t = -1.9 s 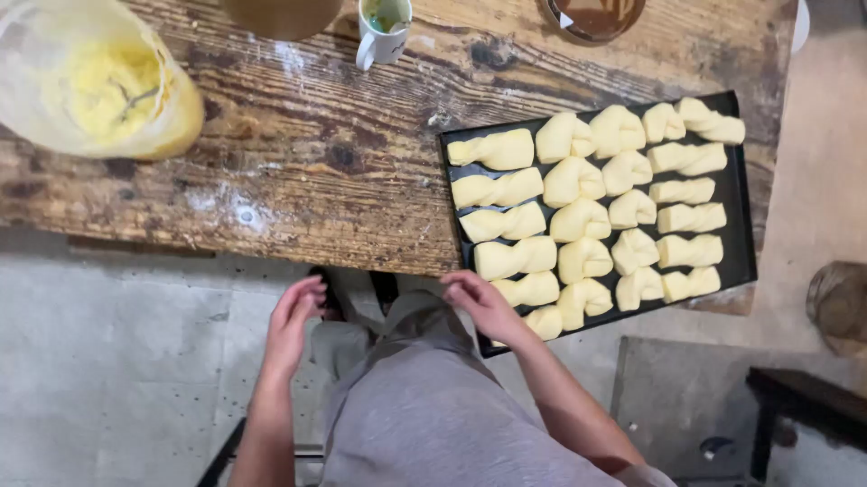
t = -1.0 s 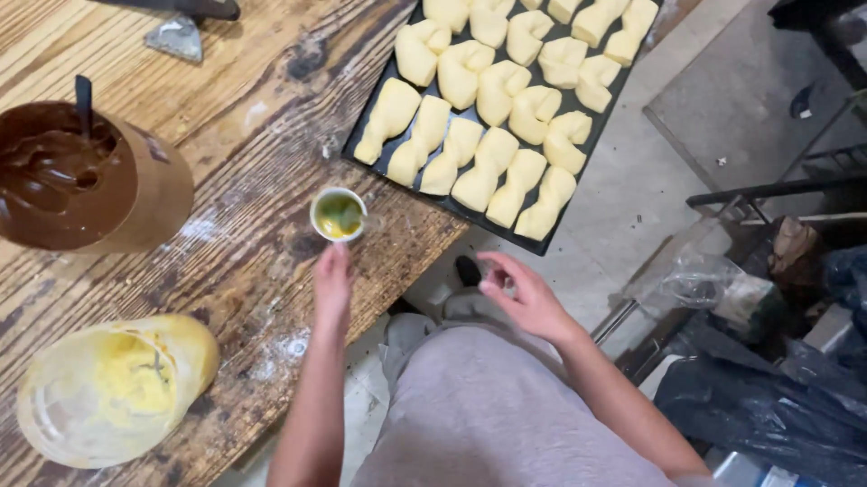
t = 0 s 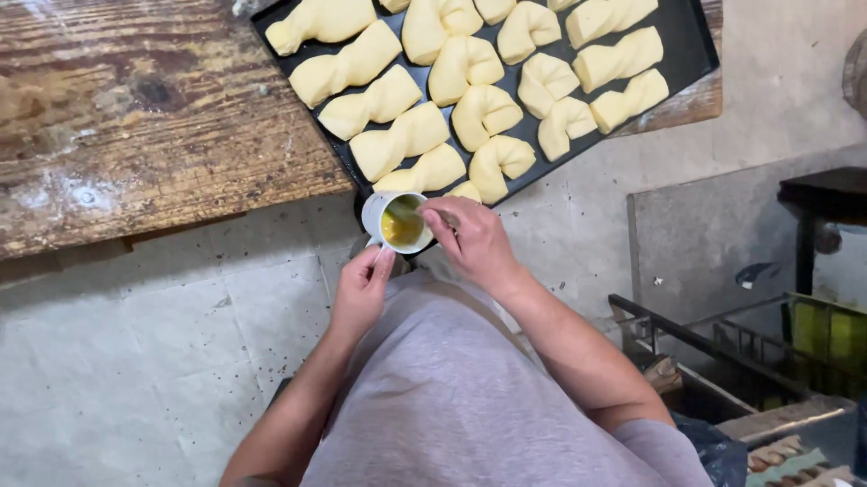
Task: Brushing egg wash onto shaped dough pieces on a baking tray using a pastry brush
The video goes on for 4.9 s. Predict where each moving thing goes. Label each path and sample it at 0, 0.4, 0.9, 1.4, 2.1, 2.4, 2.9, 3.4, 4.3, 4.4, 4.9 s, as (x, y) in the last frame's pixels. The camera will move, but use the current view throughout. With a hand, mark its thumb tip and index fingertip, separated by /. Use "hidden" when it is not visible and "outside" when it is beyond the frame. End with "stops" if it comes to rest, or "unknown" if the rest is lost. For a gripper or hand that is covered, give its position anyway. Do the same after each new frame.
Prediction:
white mug of egg wash: (398, 222) (411, 221) (386, 221) (362, 220) (346, 218) (345, 206) (355, 179) (314, 162) (276, 140) (271, 135) (269, 100)
pastry brush with teal bristles: (427, 214) (453, 210) (517, 197) (443, 199) (444, 121) (439, 123) (340, 169) (396, 52) (364, 40) (374, 4) (317, 56)
left hand: (391, 249)/(387, 279) (398, 247)/(395, 276) (374, 248)/(370, 280) (358, 250)/(360, 281) (351, 247)/(351, 279) (351, 235)/(351, 270) (367, 209)/(361, 240) (325, 197)/(322, 231) (295, 180)/(291, 216) (291, 173)/(288, 209) (293, 143)/(292, 180)
right hand: (423, 212)/(418, 207) (468, 198)/(457, 204) (562, 195)/(541, 198) (474, 204)/(471, 203) (476, 136)/(477, 137) (475, 135)/(477, 137) (372, 183)/(371, 181) (456, 41)/(446, 53) (407, 56)/(414, 61) (422, 21)/(427, 30) (408, 76)/(399, 93)

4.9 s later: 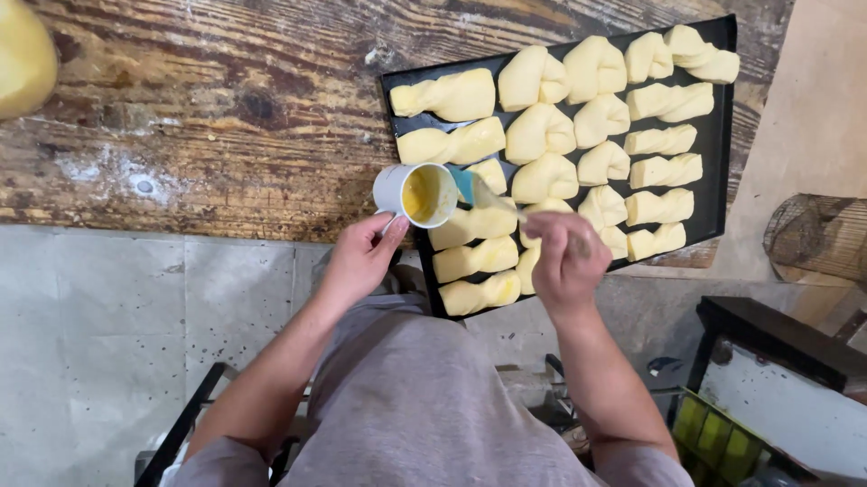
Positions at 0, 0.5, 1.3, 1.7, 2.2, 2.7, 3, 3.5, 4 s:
white mug of egg wash: (416, 193) (432, 182) (376, 194) (371, 198) (354, 214) (376, 238) (413, 254) (368, 179) (326, 158)
pastry brush with teal bristles: (509, 208) (476, 192) (493, 113) (439, 162) (442, 154) (464, 215) (448, 274) (482, 136) (472, 100)
left hand: (405, 220)/(391, 252) (420, 201)/(406, 231) (363, 218)/(354, 252) (356, 225)/(347, 260) (342, 241)/(335, 278) (365, 264)/(354, 299) (401, 275)/(387, 304) (350, 203)/(338, 234) (303, 183)/(290, 214)
right hand: (554, 226)/(531, 226) (484, 182)/(475, 182) (494, 139)/(499, 134) (445, 175)/(441, 169) (446, 163)/(446, 161) (491, 213)/(477, 215) (468, 269)/(454, 267) (537, 132)/(508, 133) (479, 80)/(480, 92)

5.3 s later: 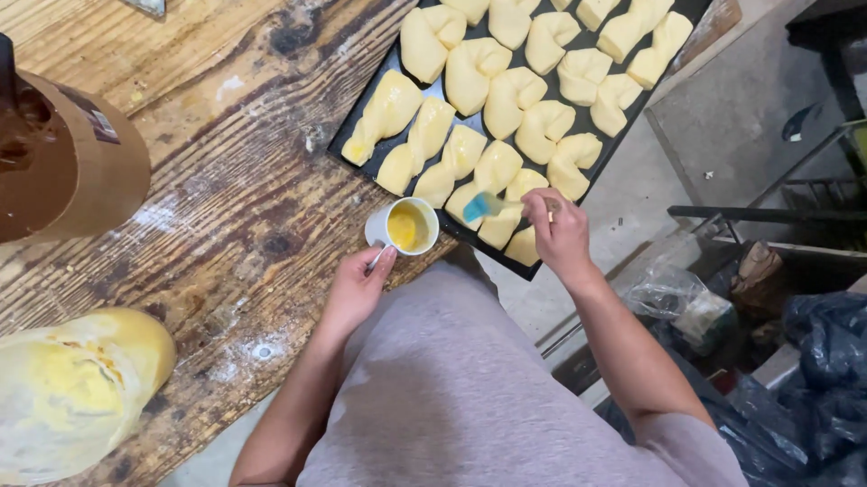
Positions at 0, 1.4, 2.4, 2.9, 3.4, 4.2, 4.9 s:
white mug of egg wash: (405, 226) (463, 246) (440, 250) (456, 248) (480, 242) (501, 238) (577, 241)
pastry brush with teal bristles: (512, 206) (494, 254) (552, 205) (538, 279) (560, 251) (554, 245) (637, 243)
left hand: (392, 248)/(388, 277) (453, 266)/(446, 292) (421, 272)/(419, 298) (436, 269)/(432, 295) (462, 259)/(456, 285) (485, 251)/(478, 279) (568, 262)/(567, 288)
right hand: (536, 194)/(524, 201) (491, 262)/(487, 253) (559, 218)/(555, 210) (541, 297)/(539, 288) (560, 274)/(561, 269) (561, 267)/(563, 255) (674, 237)/(650, 239)

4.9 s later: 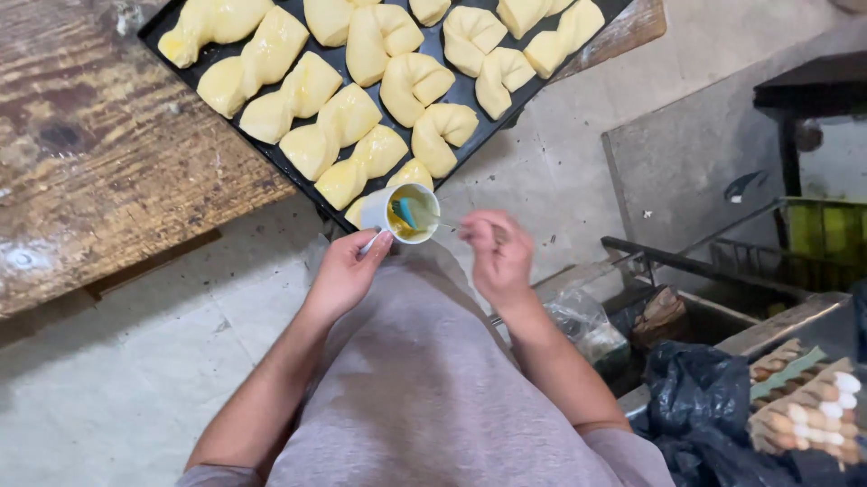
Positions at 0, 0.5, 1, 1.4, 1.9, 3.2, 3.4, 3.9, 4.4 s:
white mug of egg wash: (404, 214) (408, 216) (379, 225) (383, 221) (389, 214) (375, 185) (355, 192) (337, 187) (339, 174)
pastry brush with teal bristles: (443, 223) (487, 154) (448, 144) (465, 105) (499, 116) (416, 78) (401, 132) (449, 48) (449, 96)
left hand: (388, 234)/(380, 262) (401, 237)/(395, 266) (377, 250)/(374, 284) (382, 247)/(378, 283) (385, 239)/(379, 274) (374, 207)/(371, 241) (354, 217)/(353, 251) (340, 215)/(339, 248) (339, 202)/(334, 236)
right hand: (477, 224)/(462, 224) (525, 132)/(504, 144) (445, 145)/(444, 139) (476, 118)/(473, 110) (514, 127)/(507, 116) (418, 58)/(419, 64) (403, 139)/(414, 134) (455, 62)/(456, 52) (471, 99)/(471, 96)

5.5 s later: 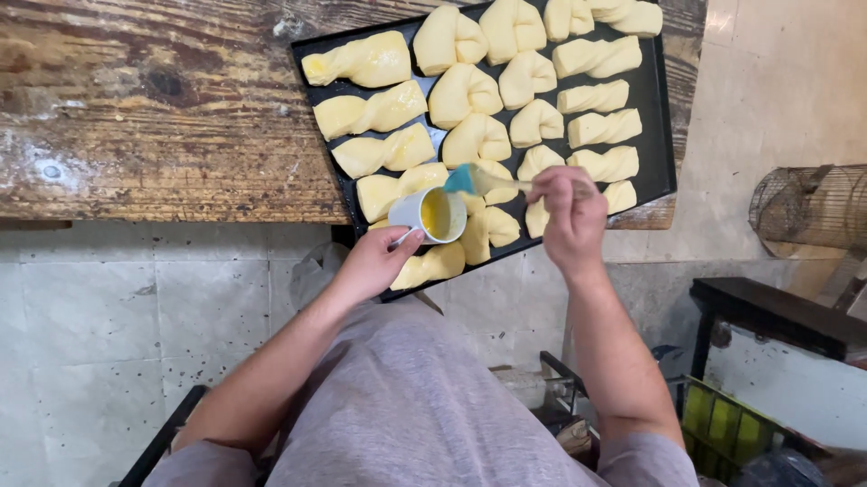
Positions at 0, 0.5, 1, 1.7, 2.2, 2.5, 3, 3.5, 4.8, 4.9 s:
white mug of egg wash: (428, 215) (403, 216) (398, 212) (407, 204) (418, 181) (396, 177) (381, 190) (378, 189) (420, 243) (413, 236)
pastry brush with teal bristles: (504, 184) (483, 151) (505, 150) (514, 183) (472, 164) (488, 72) (459, 104) (501, 99) (453, 254) (445, 242)
left hand: (419, 232)/(407, 256) (394, 237)/(384, 264) (392, 233)/(377, 263) (399, 225)/(387, 254) (414, 194)/(405, 222) (389, 200)/(373, 228) (372, 215)/(366, 244) (369, 215)/(363, 243) (415, 255)/(400, 279) (408, 247)/(392, 270)
right hand: (558, 178)/(531, 186) (485, 151)/(484, 146) (512, 164)/(508, 161) (571, 192)/(546, 193) (485, 149)/(481, 157) (508, 46)/(499, 66) (464, 117)/(464, 120) (511, 107)/(508, 100) (457, 245)/(452, 241) (456, 232)/(444, 235)

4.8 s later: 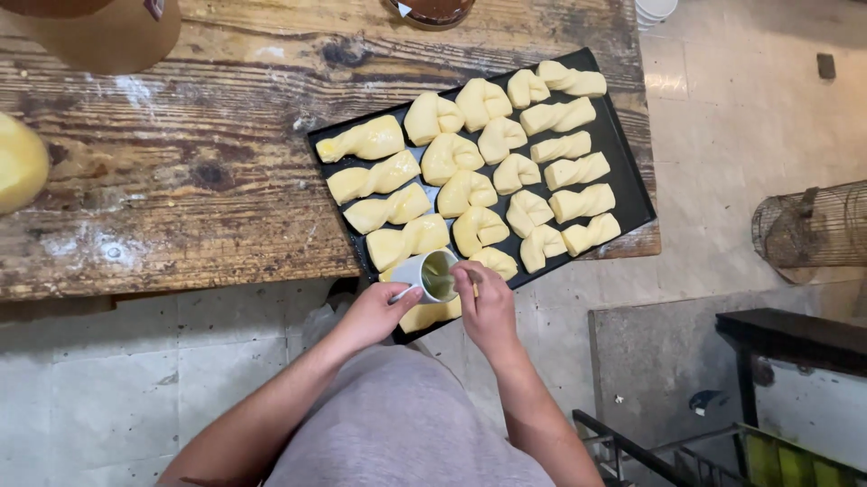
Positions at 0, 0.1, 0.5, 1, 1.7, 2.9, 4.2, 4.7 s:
white mug of egg wash: (425, 277) (418, 270) (383, 200) (343, 170) (326, 155) (263, 130) (378, 149) (424, 130)
pastry brush with teal bristles: (454, 279) (445, 269) (436, 183) (449, 122) (417, 130) (385, 169) (399, 146) (453, 111)
left hand: (422, 289)/(411, 312) (414, 280)/(403, 302) (380, 209)/(371, 230) (322, 188)/(326, 203) (309, 175)/(302, 194) (250, 153)/(239, 177) (359, 161)/(357, 177) (404, 145)/(395, 160)
right hand: (456, 270)/(452, 269) (454, 259)/(444, 265) (463, 163)/(451, 178) (456, 118)/(454, 127) (418, 136)/(419, 135) (382, 185)/(382, 182) (415, 143)/(408, 143) (461, 100)/(454, 105)

